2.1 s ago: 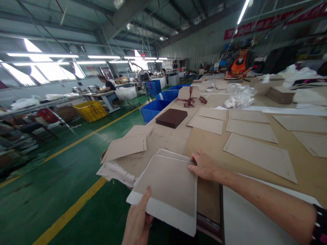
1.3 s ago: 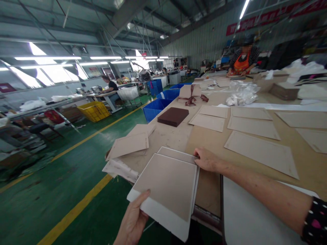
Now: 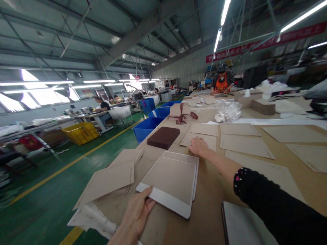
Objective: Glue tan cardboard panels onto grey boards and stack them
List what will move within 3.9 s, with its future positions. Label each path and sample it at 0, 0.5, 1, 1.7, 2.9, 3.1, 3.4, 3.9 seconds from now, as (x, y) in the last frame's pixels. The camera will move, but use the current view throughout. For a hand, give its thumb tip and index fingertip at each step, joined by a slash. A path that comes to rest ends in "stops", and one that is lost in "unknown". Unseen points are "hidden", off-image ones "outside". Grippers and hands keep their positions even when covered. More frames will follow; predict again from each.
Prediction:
tan cardboard panel: (202, 141) (200, 143) (198, 118) (300, 223) outside outside outside outside
right hand: (189, 147)/(192, 143) (181, 148)/(183, 144) (199, 123)/(201, 126) unknown

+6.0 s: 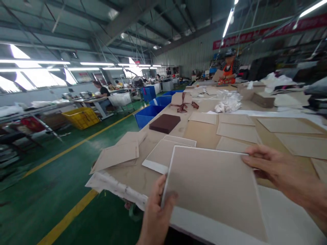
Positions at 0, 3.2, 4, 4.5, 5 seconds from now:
tan cardboard panel: (212, 187) (170, 166) stops
tan cardboard panel: (203, 118) (257, 195) outside (265, 225) (259, 222)
pale grey board: (209, 228) (153, 191) stops
left hand: (174, 192)/(167, 176) (212, 191)/(205, 193) (222, 204)/(219, 198) (219, 189)/(219, 187) (219, 190)/(217, 185)

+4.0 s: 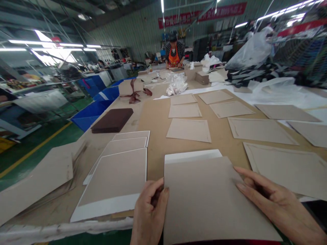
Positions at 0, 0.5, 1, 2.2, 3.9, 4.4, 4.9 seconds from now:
tan cardboard panel: (207, 201) (201, 184) (199, 184) (200, 184) (186, 162) (191, 168) (195, 174)
pale grey board: (193, 156) (193, 156) (193, 156) (193, 156) hidden hidden (214, 214)
left hand: (167, 189)/(167, 183) (167, 174)/(169, 171) stops
right hand: (238, 185)/(232, 172) (224, 169)/(224, 163) (224, 169)/(222, 161) (222, 171)/(221, 162) (210, 175)/(203, 168) unknown

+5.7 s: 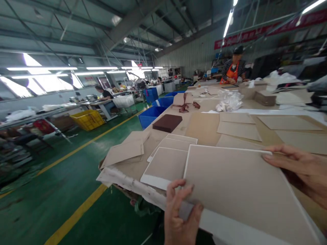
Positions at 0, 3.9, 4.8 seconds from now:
tan cardboard panel: (238, 187) (168, 167) (168, 167)
tan cardboard panel: (239, 142) (296, 166) (263, 201)
left hand: (195, 204)/(191, 189) (238, 156)/(234, 157) unknown
right hand: (252, 153)/(251, 155) outside/(326, 195) outside

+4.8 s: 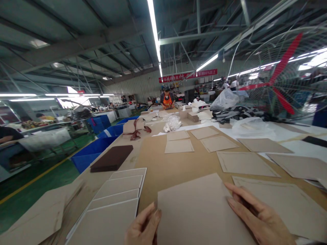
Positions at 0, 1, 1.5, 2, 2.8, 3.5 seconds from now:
tan cardboard panel: (199, 214) (199, 230) (196, 226) (195, 224) (195, 226) (199, 226)
right hand: (229, 201)/(223, 187) (220, 204)/(219, 198) (217, 204)/(216, 198) (216, 203)/(214, 198) (216, 205)/(215, 200) (226, 211)/(207, 201)

